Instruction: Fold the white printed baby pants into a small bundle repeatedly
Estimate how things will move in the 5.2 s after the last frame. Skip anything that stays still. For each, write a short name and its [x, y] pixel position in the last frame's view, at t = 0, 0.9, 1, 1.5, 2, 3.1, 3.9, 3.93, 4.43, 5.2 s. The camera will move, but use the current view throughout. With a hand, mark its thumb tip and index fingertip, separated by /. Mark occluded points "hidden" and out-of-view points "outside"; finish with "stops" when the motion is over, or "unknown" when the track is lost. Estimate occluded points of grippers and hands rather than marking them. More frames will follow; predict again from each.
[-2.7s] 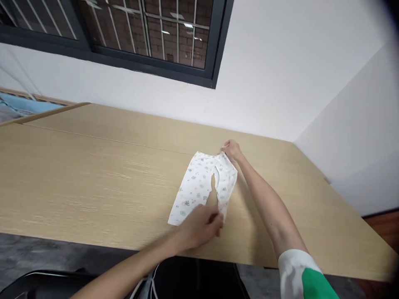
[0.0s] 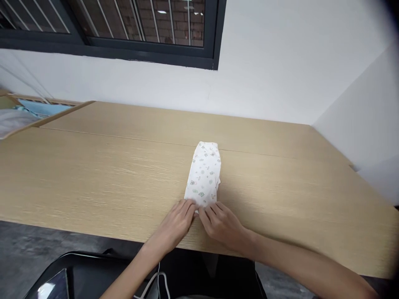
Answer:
white printed baby pants: [204, 176] [209, 163] [207, 164] [207, 163] [207, 165] [207, 158] [207, 159] [207, 159] [204, 157] [204, 166]
left hand: [193, 214]/[199, 212] [205, 175]/[204, 176] [206, 182]/[207, 180] [208, 189]/[207, 180] [199, 180]/[201, 178] [195, 156]/[197, 151] [206, 170]/[204, 154] [206, 170]/[204, 154] [206, 168]/[204, 152] [199, 166]/[195, 162]
right hand: [206, 219]/[197, 214] [216, 149]/[212, 147] [211, 151]/[208, 146] [198, 169]/[194, 160] [205, 159]/[203, 149] [212, 153]/[212, 151] [208, 172]/[205, 155] [210, 173]/[206, 155] [213, 160]/[208, 156] [206, 149]/[204, 141]

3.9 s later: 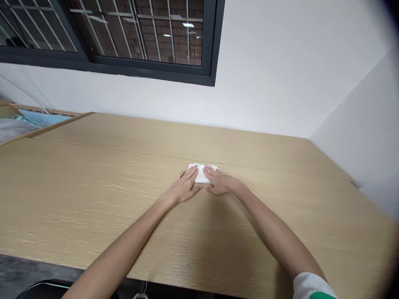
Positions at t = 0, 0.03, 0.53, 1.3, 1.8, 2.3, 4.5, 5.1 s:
white printed baby pants: [203, 174] [202, 174] [200, 172] [199, 182] [197, 179] [199, 181] outside outside
left hand: [202, 186]/[200, 169] [202, 186]/[200, 169] [202, 184]/[199, 166] [194, 183]/[190, 177] [206, 206]/[206, 193] [198, 186]/[197, 189] outside unknown
right hand: [204, 188]/[202, 170] [206, 189]/[202, 170] [209, 176]/[204, 170] [202, 164]/[200, 156] [190, 188]/[184, 183] [203, 172]/[202, 162] unknown

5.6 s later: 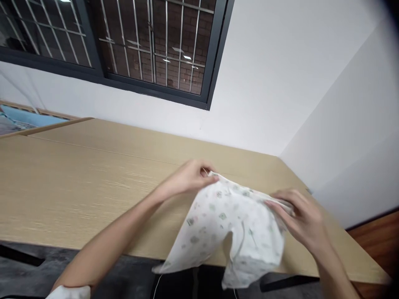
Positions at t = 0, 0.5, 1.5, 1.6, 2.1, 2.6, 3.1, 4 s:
white printed baby pants: [232, 223] [204, 205] [204, 195] [204, 196] [190, 201] [192, 195] [190, 200] [192, 196]
left hand: [221, 180]/[217, 182] [193, 167]/[192, 165] [236, 235]/[229, 235] [232, 228]/[226, 232] [175, 220]/[176, 217] [184, 239]/[189, 235] [178, 242]/[191, 225] [174, 226]/[178, 226]
right hand: [269, 204]/[269, 201] [222, 172]/[219, 172] [221, 168]/[222, 167] [219, 165]/[221, 163] [193, 160]/[195, 158] [172, 222]/[160, 206] [186, 183]/[185, 174] [189, 237]/[191, 225]

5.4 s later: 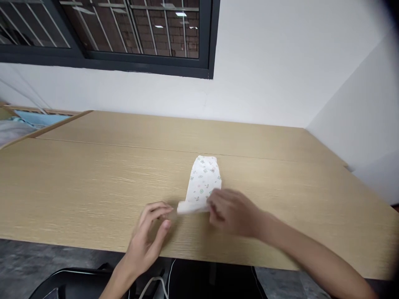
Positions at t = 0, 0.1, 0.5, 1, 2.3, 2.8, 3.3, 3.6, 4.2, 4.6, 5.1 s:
white printed baby pants: [203, 185] [202, 180] [205, 173] [205, 171] [206, 171] [206, 163] [207, 160] [206, 162] [205, 161] [208, 161] [202, 166]
left hand: [165, 222]/[171, 213] [167, 212]/[171, 204] [209, 200]/[206, 184] [215, 207]/[205, 194] [196, 185]/[195, 183] [196, 160]/[195, 161] [208, 165]/[207, 155] [202, 168]/[198, 157] [204, 170]/[203, 160] [201, 164]/[198, 159] [208, 178]/[208, 172]
right hand: [211, 208]/[211, 211] [214, 179]/[212, 181] [212, 156]/[210, 156] [192, 188]/[185, 180] [217, 186]/[215, 185] [217, 159]/[215, 161] [210, 164]/[206, 154] [213, 169]/[211, 157] [215, 168]/[209, 161] [210, 153]/[211, 140] [204, 155]/[204, 149]

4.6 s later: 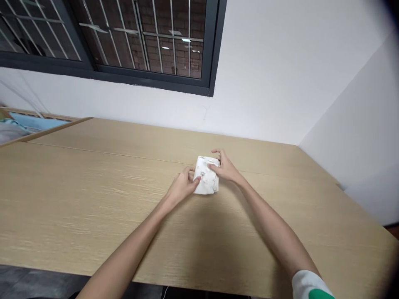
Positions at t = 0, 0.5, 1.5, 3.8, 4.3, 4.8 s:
white printed baby pants: [206, 175] [200, 180] [201, 181] hidden hidden outside
left hand: [199, 178]/[197, 173] [205, 193]/[205, 186] [193, 181]/[190, 183] unknown
right hand: [209, 167]/[210, 155] [202, 169]/[202, 163] [207, 176]/[206, 166] unknown

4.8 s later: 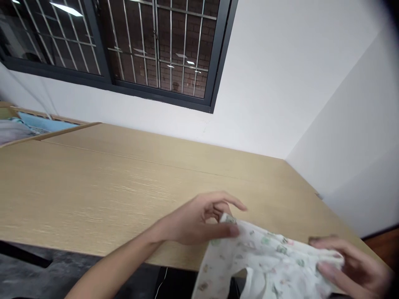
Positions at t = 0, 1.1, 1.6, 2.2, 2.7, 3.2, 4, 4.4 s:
white printed baby pants: [268, 264] [208, 206] [207, 203] [193, 205] [194, 199] [193, 203] [193, 203] [196, 195]
left hand: [239, 231]/[240, 216] [209, 180]/[208, 176] [240, 243]/[233, 240] [183, 222]/[178, 237] [188, 243]/[194, 229] [189, 253]/[196, 230] [180, 237]/[189, 230] [181, 227]/[183, 228]

